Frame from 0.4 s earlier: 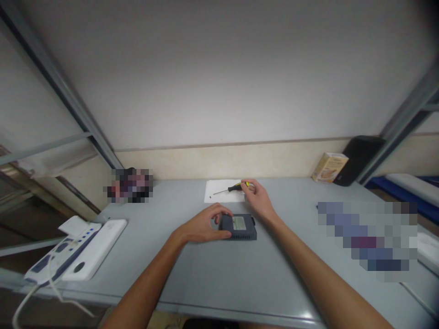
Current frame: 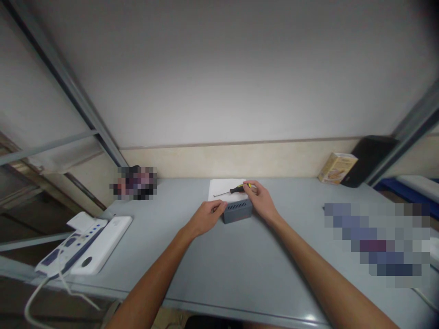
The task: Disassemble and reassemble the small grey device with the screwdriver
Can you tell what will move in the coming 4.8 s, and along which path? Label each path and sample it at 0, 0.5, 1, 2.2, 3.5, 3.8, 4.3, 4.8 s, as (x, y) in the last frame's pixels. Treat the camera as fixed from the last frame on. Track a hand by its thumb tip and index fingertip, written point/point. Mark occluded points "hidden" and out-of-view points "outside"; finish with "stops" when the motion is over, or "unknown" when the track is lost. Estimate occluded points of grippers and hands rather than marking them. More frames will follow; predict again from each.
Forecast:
black and yellow screwdriver: (236, 190) (236, 190) (238, 188) (254, 179) (263, 185) (265, 185) (253, 189) (254, 188)
left hand: (228, 205)/(226, 216) (212, 199)/(216, 194) (216, 199)/(217, 196) (220, 199)/(222, 188) (233, 214)/(236, 203) (233, 215)/(236, 204) (232, 209)/(232, 209) (232, 208)/(231, 209)
right hand: (243, 185)/(242, 184) (244, 185)/(243, 184) (249, 180)/(246, 181) (266, 171)/(264, 170) (273, 172)/(271, 172) (279, 167)/(275, 169) (265, 172)/(262, 174) (265, 173)/(262, 174)

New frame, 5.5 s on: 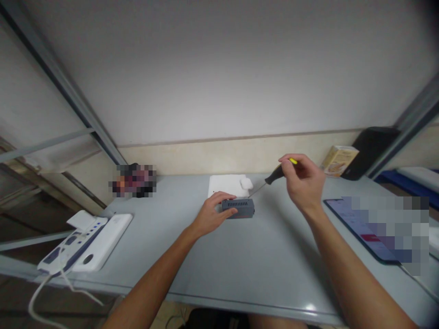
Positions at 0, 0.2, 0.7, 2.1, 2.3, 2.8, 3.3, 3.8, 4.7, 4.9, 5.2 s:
black and yellow screwdriver: (272, 178) (274, 178) (265, 178) (271, 179) (265, 181) (251, 180) (252, 180) (252, 178) (274, 177) stops
left hand: (238, 210)/(237, 199) (237, 210)/(237, 200) (237, 210)/(238, 200) (239, 210)/(242, 201) (239, 212)/(242, 197) (229, 200)/(230, 197) (228, 197)/(229, 198) (229, 196)/(230, 197) (238, 206)/(240, 198) stops
right hand: (284, 160)/(280, 162) (286, 160)/(282, 162) (274, 164)/(267, 158) (283, 156)/(278, 164) (275, 160)/(272, 168) (263, 163)/(259, 170) (264, 163)/(261, 169) (264, 162)/(261, 166) (285, 157)/(283, 160) (280, 159)/(277, 161) (281, 158)/(278, 160)

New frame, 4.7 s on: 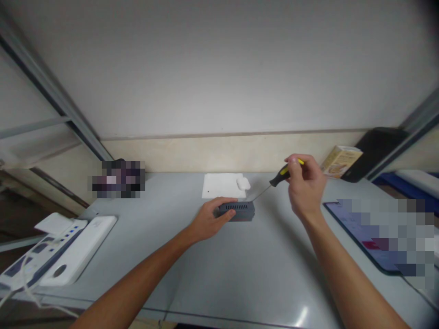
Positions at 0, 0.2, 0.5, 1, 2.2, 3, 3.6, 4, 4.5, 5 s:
black and yellow screwdriver: (276, 181) (272, 182) (273, 181) (267, 181) (229, 189) (232, 187) (235, 184) (248, 179) (252, 182) (249, 184)
left hand: (234, 211)/(237, 202) (233, 211)/(238, 202) (234, 213)/(242, 203) (240, 214)/(250, 201) (206, 192)/(210, 187) (208, 192)/(209, 192) (212, 193)/(214, 193) (212, 187)/(217, 184) (223, 204)/(228, 204) (223, 204)/(228, 203)
right hand: (290, 159)/(287, 161) (284, 161)/(281, 163) (287, 160)/(282, 162) (278, 165)/(271, 153) (240, 184)/(244, 184) (244, 181)/(246, 181) (247, 179)/(249, 175) (266, 167)/(262, 165) (270, 165)/(267, 165) (260, 171)/(258, 168)

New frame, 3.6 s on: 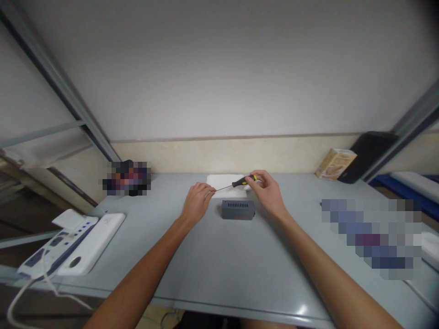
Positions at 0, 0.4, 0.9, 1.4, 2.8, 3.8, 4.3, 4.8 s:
black and yellow screwdriver: (236, 184) (248, 178) (252, 181) (249, 183) (254, 182) (274, 186) stops
left hand: (215, 192)/(216, 192) (215, 186)/(219, 184) (226, 201)/(230, 202) (225, 202)/(230, 201) (228, 199)/(230, 202) (225, 209)/(228, 205) (226, 211)/(224, 205) (226, 212)/(223, 202)
right hand: (247, 178)/(250, 175) (265, 167)/(261, 166) (268, 165)/(266, 165) (259, 171)/(258, 168) (265, 169)/(265, 166) (283, 167)/(279, 164) stops

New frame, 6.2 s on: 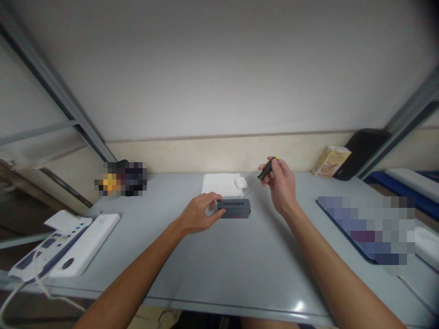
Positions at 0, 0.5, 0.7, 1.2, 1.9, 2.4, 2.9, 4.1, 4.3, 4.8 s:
black and yellow screwdriver: (261, 177) (259, 176) (259, 176) (259, 176) (264, 175) (264, 175) (263, 175) (255, 178) (252, 177) (241, 181)
left hand: (223, 210)/(222, 203) (224, 211)/(227, 203) (226, 211)/(229, 203) (227, 213)/(234, 201) (228, 213)/(237, 202) (228, 213)/(237, 203) (228, 213)/(238, 202) (234, 199)/(235, 200) (219, 188)/(220, 190) (212, 191)/(213, 191)
right hand: (274, 159)/(268, 159) (271, 160)/(267, 159) (271, 160)/(267, 159) (271, 159)/(267, 158) (275, 158)/(271, 157) (276, 158)/(271, 157) (275, 158)/(271, 156) (272, 159)/(266, 158) (268, 161)/(264, 159) (255, 168)/(252, 166)

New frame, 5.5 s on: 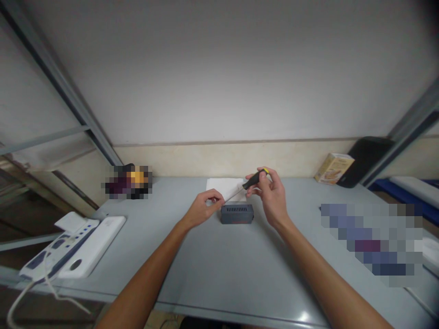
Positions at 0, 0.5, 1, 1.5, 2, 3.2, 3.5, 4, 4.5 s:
black and yellow screwdriver: (246, 186) (249, 185) (251, 184) (261, 198) (254, 193) (255, 203) (256, 203) (258, 207) (265, 217)
left hand: (225, 200)/(224, 204) (214, 195)/(214, 197) (210, 196)/(214, 195) (232, 225)/(238, 209) (234, 212)/(236, 201) (231, 228)/(236, 232) (232, 227)/(233, 232) (218, 196)/(220, 197) (210, 192)/(212, 193)
right hand: (262, 173)/(259, 170) (264, 171)/(260, 171) (266, 170)/(262, 170) (254, 175)/(251, 180) (243, 187)/(241, 189) (253, 186)/(252, 186) (253, 186)/(252, 185) (259, 194)/(260, 192) (267, 204)/(268, 201)

